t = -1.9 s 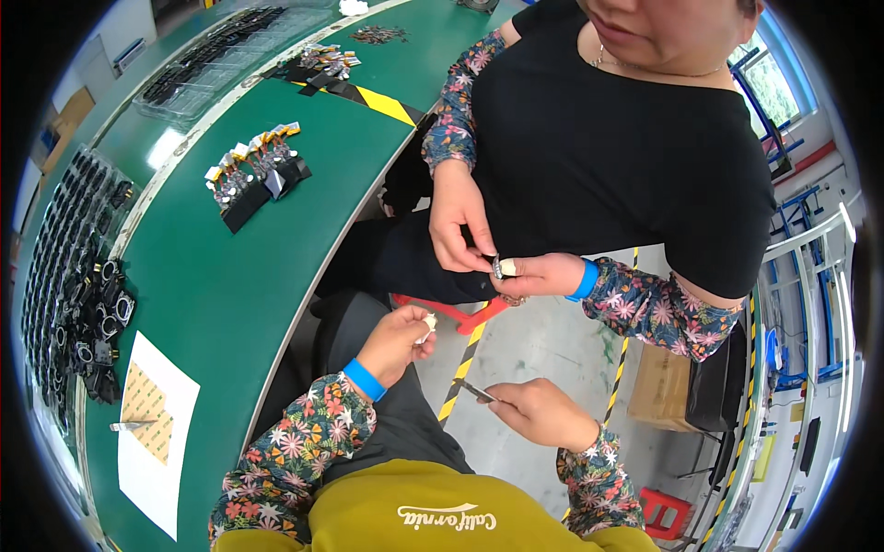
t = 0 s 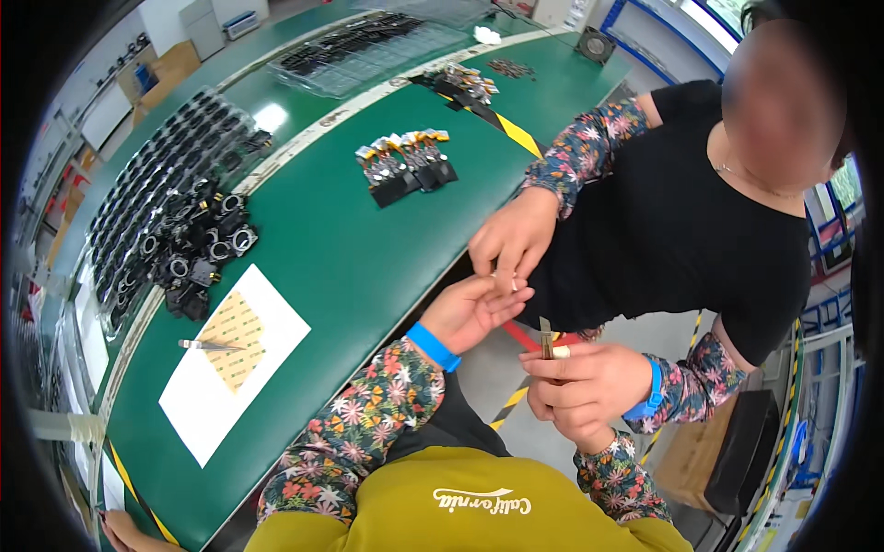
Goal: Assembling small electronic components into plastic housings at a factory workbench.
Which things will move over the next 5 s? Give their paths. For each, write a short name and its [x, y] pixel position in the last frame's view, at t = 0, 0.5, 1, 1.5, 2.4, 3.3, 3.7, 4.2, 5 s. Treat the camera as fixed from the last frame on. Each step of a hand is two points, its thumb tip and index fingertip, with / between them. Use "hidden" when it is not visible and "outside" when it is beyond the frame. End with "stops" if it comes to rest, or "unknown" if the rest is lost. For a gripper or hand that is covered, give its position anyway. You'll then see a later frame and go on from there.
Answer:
metal tweezers: [547, 339] [556, 293] hidden hidden hidden hidden hidden hidden hidden
metal tweezers with label: [210, 345] [210, 345] [210, 345] [210, 345] [213, 345] [242, 225] [326, 201] [380, 191] [291, 238]
bunch of circuit modules with batteries: [406, 166] [406, 166] [406, 166] [406, 166] [406, 166] [406, 166] [406, 166] [364, 185] [315, 208]
left hand: [496, 279]/[514, 278] [513, 205]/[534, 198] [434, 264]/[447, 249] [331, 388]/[357, 375] [139, 402]/[151, 397] [186, 369]/[185, 354] [201, 326]/[190, 300] [191, 319]/[188, 298] [186, 313]/[188, 296]
right hand: [556, 365]/[520, 367] [532, 355]/[519, 339] [566, 292]/[563, 238] [510, 261]/[495, 236] [235, 362]/[238, 351] [213, 232]/[211, 233] [319, 194]/[317, 190] [378, 190]/[382, 163] [288, 238]/[289, 237]

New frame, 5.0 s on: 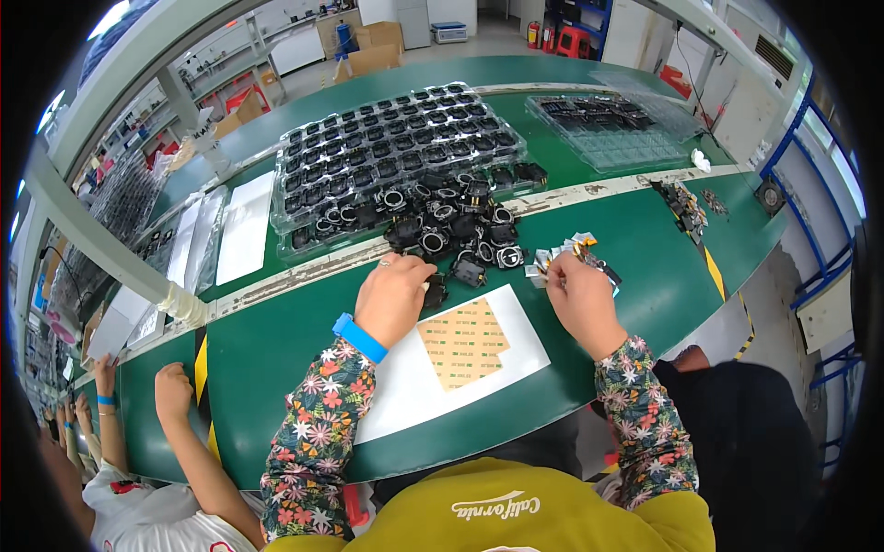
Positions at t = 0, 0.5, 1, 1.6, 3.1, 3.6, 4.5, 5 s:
metal tweezers with label: [546, 277] [524, 246] [514, 317] [494, 353] [505, 315] [373, 245] [144, 277] [142, 346]
black plastic housing: [431, 291] [407, 279] [418, 334] [432, 333] [429, 322] [366, 342] hidden hidden
circuit module with screen and battery: hidden [482, 274] [462, 327] [446, 335] [452, 324] [440, 335] stops
left hand: [418, 285]/[429, 272] [398, 284]/[401, 266] [413, 340]/[422, 312] [423, 348]/[436, 309] [429, 347]/[429, 308] [363, 349]/[370, 329] [365, 325]/[345, 328] [302, 349]/[300, 348]
right hand: [556, 278]/[559, 279] [486, 249]/[479, 237] [466, 325]/[455, 305] [463, 338]/[445, 318] [466, 319]/[466, 315] [304, 304]/[303, 304] [138, 297]/[142, 295] [136, 366]/[139, 357]

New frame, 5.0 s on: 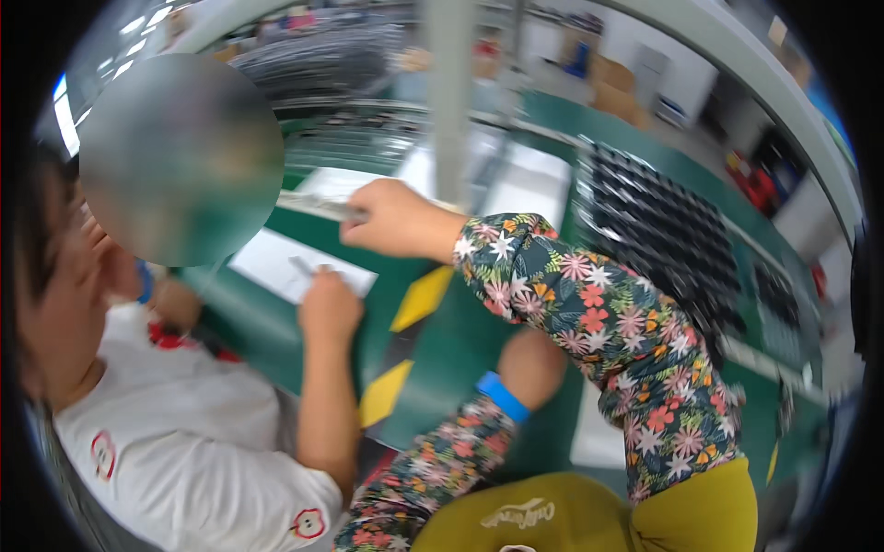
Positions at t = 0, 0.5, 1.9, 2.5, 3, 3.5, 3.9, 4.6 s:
metal tweezers with label: [338, 211] [750, 383] [677, 426] [654, 444] [648, 446] [741, 389] [704, 403] [710, 398]
black plastic housing: hidden [579, 338] [652, 409] [651, 411] [643, 412] [638, 422] [657, 425] [660, 429]
circuit module with screen and battery: [688, 409] [688, 409] [690, 412] [685, 413] [676, 419] [670, 440] [683, 446] [691, 448]
left hand: [560, 350]/[557, 347] [571, 340]/[582, 318] [642, 413]/[655, 398] [639, 417]/[654, 403] [630, 416]/[640, 409] [632, 426]/[643, 420] [648, 428]/[662, 424] [650, 427]/[665, 424]
right hand: [348, 235]/[355, 227] [739, 390]/[741, 392] [671, 426]/[677, 415] [664, 437]/[660, 417] [657, 442]/[655, 419] [744, 382]/[723, 393] [697, 404]/[693, 405] [705, 395]/[700, 396]

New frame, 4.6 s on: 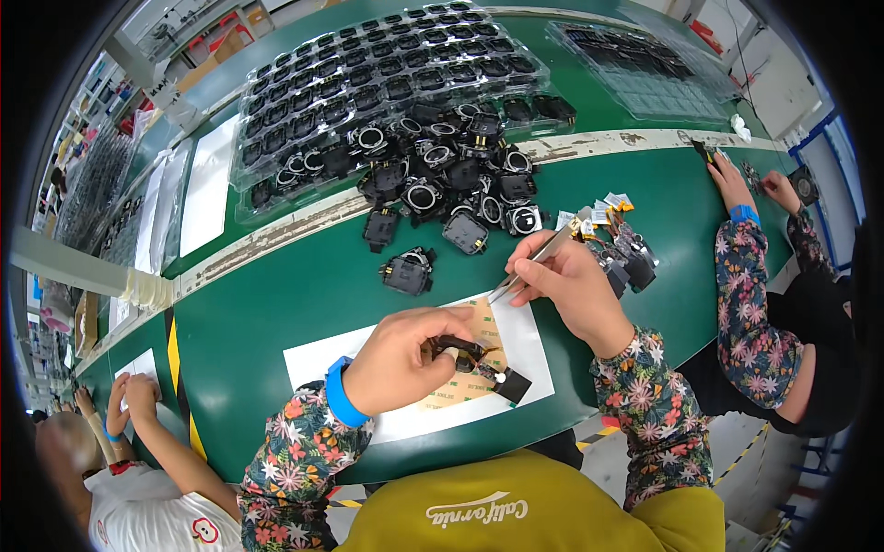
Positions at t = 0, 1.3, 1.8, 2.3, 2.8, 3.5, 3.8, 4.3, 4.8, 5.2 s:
metal tweezers with label: [536, 259] [538, 234] [538, 245] [538, 288] [540, 302] [481, 286] [480, 282] [454, 286] [412, 366] [422, 402]
black plastic housing: [457, 351] [455, 337] [445, 308] [441, 290] [441, 292] [447, 306] [451, 310] [441, 306] [238, 278] [215, 314]
circuit module with screen and battery: [503, 379] [501, 369] [490, 311] [478, 283] [478, 283] [490, 301] [492, 309] [479, 309] [271, 268] [213, 315]
small tan adhesive square: hidden [485, 302] [462, 287] [440, 308] [444, 306] [450, 317] [451, 323] hidden hidden hidden
left hand: [436, 356]/[464, 339] [448, 341]/[463, 325] [441, 309]/[447, 286] [442, 300]/[440, 288] [443, 303]/[439, 288] [445, 317]/[447, 299] [447, 326]/[450, 308] [438, 311]/[439, 297] [234, 289]/[232, 272] [199, 315]/[191, 294]
right hand: [517, 263]/[515, 264] [513, 246]/[511, 244] [533, 235]/[521, 227] [501, 291]/[502, 268] [496, 301]/[492, 284] [479, 309]/[481, 275] [472, 314]/[476, 283] [459, 311]/[465, 284] [441, 359]/[431, 351] [424, 376]/[427, 367]

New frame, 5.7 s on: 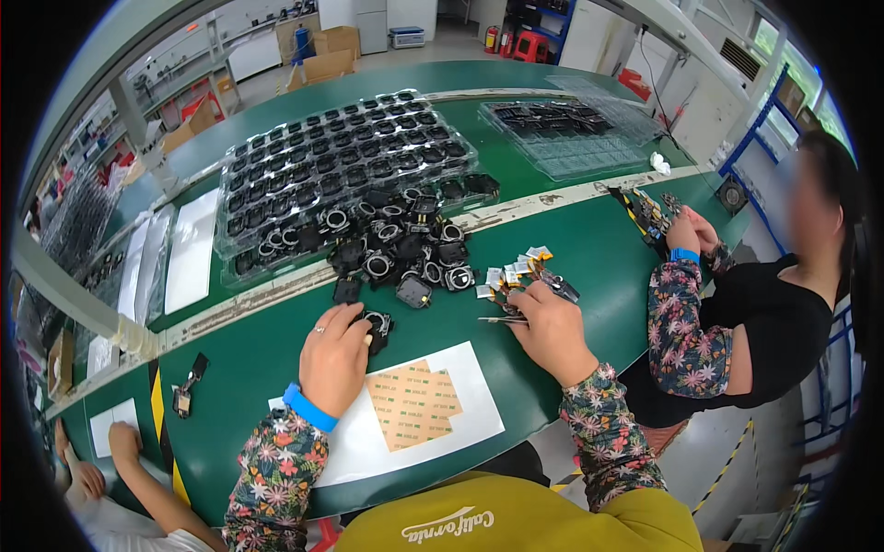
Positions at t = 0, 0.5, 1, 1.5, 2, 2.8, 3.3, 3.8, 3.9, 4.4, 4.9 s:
metal tweezers with label: [506, 320] [526, 252] [454, 308] [426, 389] [422, 390] [457, 292] [457, 314] [449, 317] [454, 315] [467, 296] [462, 320]
black plastic housing: [373, 330] [395, 357] [401, 344] [400, 350] [400, 351] [409, 396] [412, 400] [413, 396] [414, 395] [398, 351] [389, 339]
circuit module with screen and battery: [508, 298] [515, 300] [437, 329] [437, 351] [438, 354] [439, 424] [443, 435] [444, 435] [447, 435] [439, 360] [427, 330]
small tan adhesive square: hidden hidden hidden hidden hidden hidden [437, 379] [441, 382] [444, 380] [429, 339] [393, 347]
left hand: [361, 341]/[366, 323] [387, 347]/[392, 340] [388, 354]/[401, 332] [389, 368]/[402, 342] [386, 370]/[399, 343] [394, 403]/[412, 388] [401, 405]/[417, 391] [405, 401]/[418, 389] [406, 400]/[417, 387] [396, 363]/[398, 347] [393, 349]/[388, 340]
right hand: [514, 316]/[513, 304] [509, 268]/[513, 279] [439, 333]/[425, 317] [440, 372]/[405, 353] [438, 370]/[409, 353] [442, 310]/[433, 318] [438, 327]/[437, 336] [433, 324]/[430, 336] [438, 320]/[434, 332] [475, 273]/[453, 282] [439, 320]/[428, 313]

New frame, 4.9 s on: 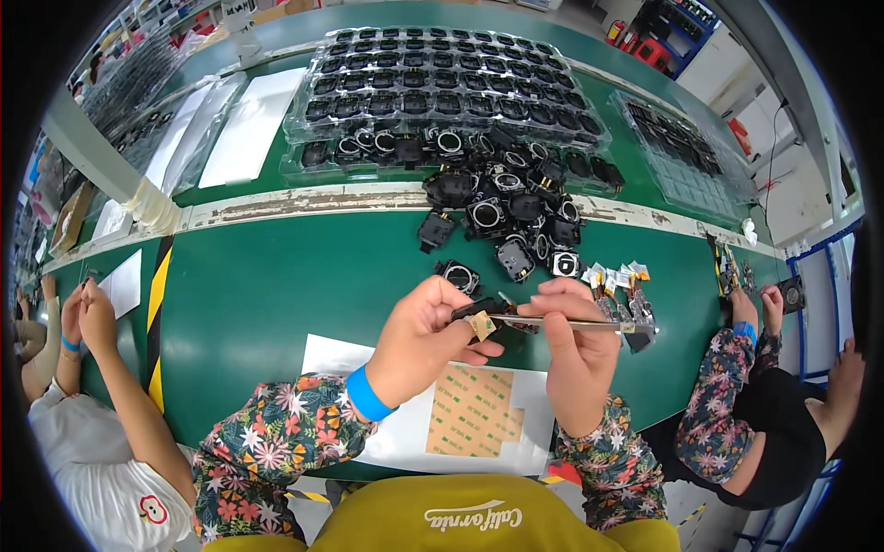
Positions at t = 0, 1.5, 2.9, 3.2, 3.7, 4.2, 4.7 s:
metal tweezers with label: [573, 326] [500, 308] [421, 366] stops
black plastic housing: [478, 312] [471, 334] [199, 283] [198, 286] stops
circuit module with screen and battery: [519, 315] [509, 345] [225, 280] stops
small tan adhesive square: [481, 324] [470, 341] hidden hidden hidden hidden hidden
pile of black plastic housings: [504, 211] [504, 211] [504, 211] [504, 211] [490, 211] [460, 224] [451, 252]
left hand: [472, 321]/[470, 310] [463, 340]/[470, 323] [191, 290]/[191, 276] [214, 260]/[219, 218] [575, 252]/[590, 209] [535, 263]/[546, 220] [532, 254]/[538, 211]
right hand: [548, 315]/[536, 301] [490, 334]/[504, 315] [456, 367]/[449, 352] [460, 363]/[451, 346] [446, 374]/[430, 354] [456, 367]/[442, 349] [457, 368]/[444, 345]

